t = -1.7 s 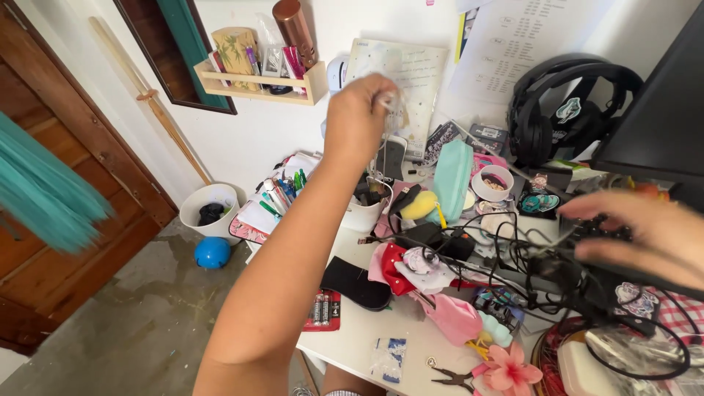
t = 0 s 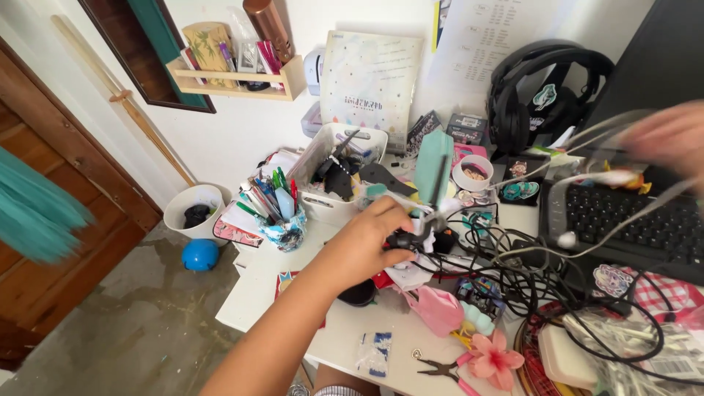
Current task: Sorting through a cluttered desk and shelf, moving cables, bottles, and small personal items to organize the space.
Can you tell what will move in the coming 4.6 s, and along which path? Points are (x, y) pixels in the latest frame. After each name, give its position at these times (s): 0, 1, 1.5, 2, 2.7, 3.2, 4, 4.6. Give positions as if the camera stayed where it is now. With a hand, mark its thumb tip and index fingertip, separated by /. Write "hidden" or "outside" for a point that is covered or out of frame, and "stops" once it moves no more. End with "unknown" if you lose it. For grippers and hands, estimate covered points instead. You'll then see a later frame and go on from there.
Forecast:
thin off-white cable: hidden (544, 192) (589, 194) (641, 198) (568, 279) stops
black plastic mount with strap: (409, 239) (430, 310) (421, 302) (445, 286) (445, 293) (458, 310) (548, 239) (551, 247)
left hand: (411, 259)/(409, 236) (432, 328)/(422, 255) (424, 315)/(422, 294) (446, 289)/(433, 287) (432, 277)/(433, 286) (431, 282)/(438, 275) (353, 271)/(359, 258) (344, 289)/(354, 271)

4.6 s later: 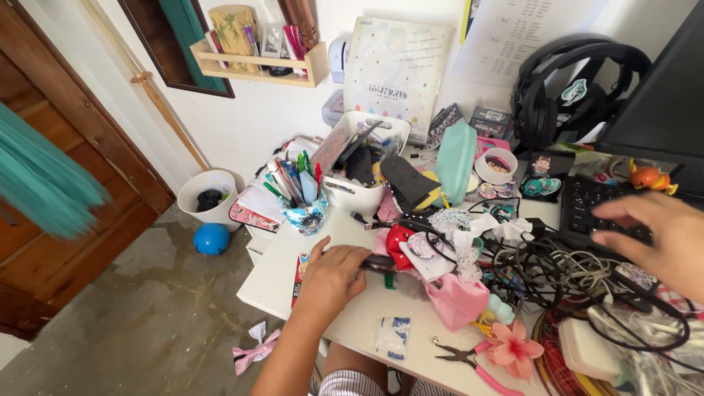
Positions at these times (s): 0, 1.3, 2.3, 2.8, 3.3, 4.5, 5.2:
black foam heel insert: (372, 262) (353, 222) (343, 224) stops
black foam heel insert: (408, 181) (352, 213) (345, 219) (345, 222) (345, 222) (350, 224) (349, 227)
black foam heel insert: (359, 164) (359, 164) (359, 164) (350, 159) (355, 138) (350, 220) (353, 229)
left hand: (357, 272)/(368, 254) (342, 211)/(336, 204) (341, 215)/(333, 209) (340, 214)/(331, 212) (339, 214)/(330, 212) (321, 212)/(327, 206) (341, 210)/(325, 205)
right hand: (595, 238)/(595, 213) (362, 193)/(370, 173) (342, 190)/(341, 181) (344, 169)/(367, 163) (364, 125)/(369, 116) (349, 200)/(354, 190) (357, 132)/(356, 131)

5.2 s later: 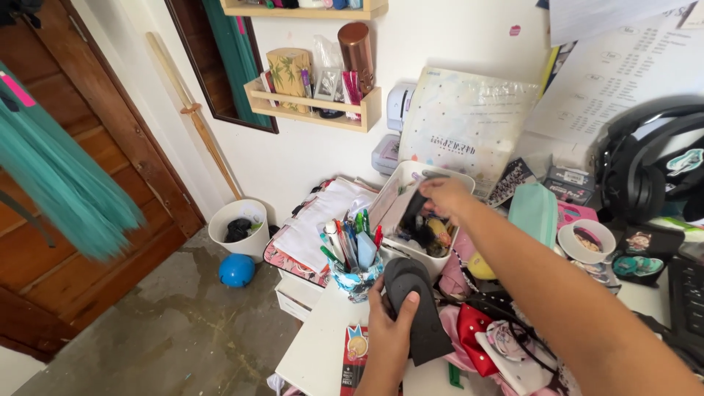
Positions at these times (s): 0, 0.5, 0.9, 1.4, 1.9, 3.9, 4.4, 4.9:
black foam heel insert: (416, 312) (415, 310) (431, 330) (427, 394) outside (297, 206) (306, 214) (310, 225)
black foam heel insert: (418, 310) (418, 308) (434, 329) outside outside (298, 205) (308, 214) (313, 227)
black foam heel insert: (420, 310) (420, 310) (437, 329) outside outside (300, 206) (311, 215) (316, 229)
black foam heel insert: (418, 204) (425, 224) (442, 328) outside outside (302, 208) (314, 217) (319, 231)
left hand: (412, 291)/(384, 275) (404, 288)/(387, 274) (396, 298)/(388, 282) (432, 389)/(402, 331) outside (306, 219)/(280, 199) (333, 230)/(310, 203) (331, 157)/(329, 157)
right hand: (421, 191)/(418, 188) (437, 225)/(438, 199) (451, 331)/(452, 296) outside/(456, 324) outside unknown

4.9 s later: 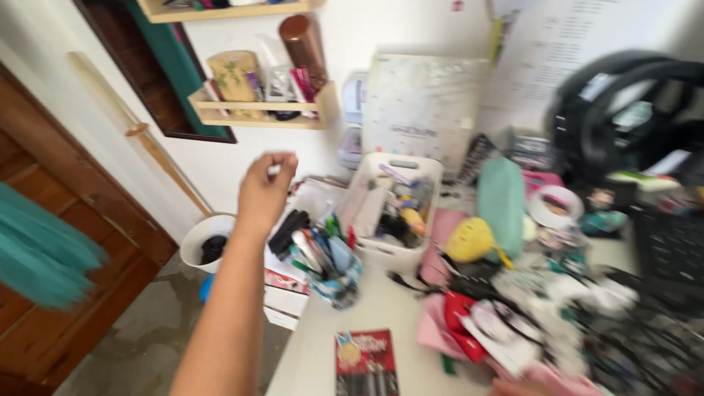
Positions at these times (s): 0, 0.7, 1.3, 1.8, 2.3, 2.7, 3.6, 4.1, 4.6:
clear bag of silver pieces: hidden hidden outside outside outside (428, 191) (393, 185) stops
small yellow bottle with orange cap: (412, 220) (412, 220) (412, 220) (412, 220) (412, 220) (412, 220) (412, 220) (412, 220) (413, 203)
left hand: (294, 157)/(293, 158) outside outside outside (409, 228)/(401, 224) (389, 219)/(378, 217) (367, 213)/(361, 211) (398, 241)/(374, 215) (412, 218)/(406, 179)
right hand: outside/(523, 359) outside outside outside outside (431, 214)/(438, 193) (391, 227)/(381, 219) (406, 165)/(396, 164) (404, 205)/(402, 200)

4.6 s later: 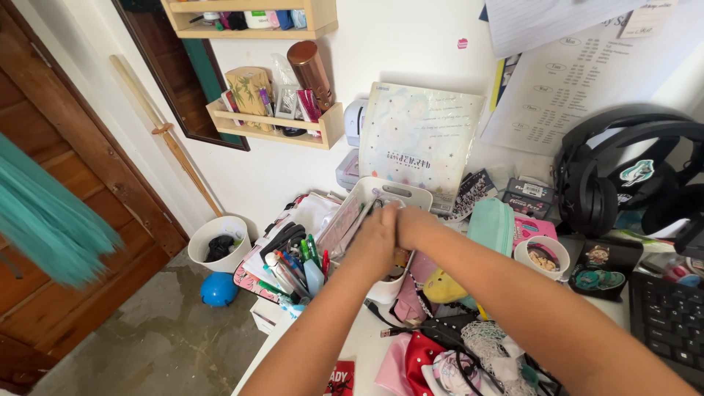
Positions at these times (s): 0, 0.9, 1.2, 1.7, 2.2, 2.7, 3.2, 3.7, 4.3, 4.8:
small yellow bottle with orange cap: (396, 240) (387, 196) (357, 182) (237, 65) outside outside outside outside outside hidden
left hand: (391, 247)/(390, 207) (398, 214)/(375, 183) (377, 199)/(354, 177) (275, 97)/(261, 86) outside outside outside outside outside (283, 33)/(286, 27)
right hand: (393, 231)/(393, 226) (377, 202)/(391, 182) (361, 176)/(369, 153) (260, 74)/(267, 60) outside outside outside outside outside outside

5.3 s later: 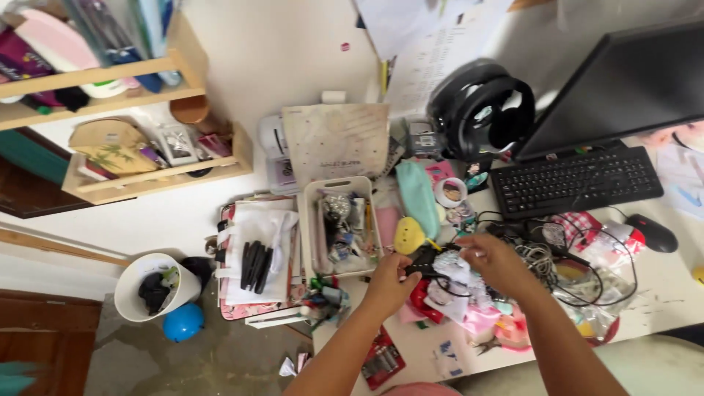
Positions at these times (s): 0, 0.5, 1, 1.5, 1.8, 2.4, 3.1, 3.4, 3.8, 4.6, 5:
white lace fabric: (453, 267) (456, 267) (464, 265) (469, 250) (465, 246) (452, 254) (486, 256) (480, 262) (451, 258) (448, 270) (387, 229)
teal ribbon: hidden hidden hidden hidden (473, 238) (490, 237) (482, 235) (466, 233) (499, 218) (456, 229) (413, 236)
left hand: (417, 274)/(407, 261) (442, 278)/(431, 259) (443, 257)/(446, 255) (442, 243)/(441, 239) (421, 241)/(422, 239) (409, 237)/(413, 234) (466, 250)/(458, 251) (478, 254)/(464, 254) (428, 250)/(426, 256) (442, 252)/(445, 257) (377, 210)/(380, 209)
right hand: (464, 258)/(457, 243) (463, 288)/(465, 261) (481, 259)/(477, 241) (496, 244)/(499, 234) (504, 240)/(500, 228) (488, 245)/(494, 232) (513, 230)/(517, 231) (493, 238)/(506, 236) (533, 216)/(541, 222) (478, 219)/(475, 219) (417, 214)/(417, 211)

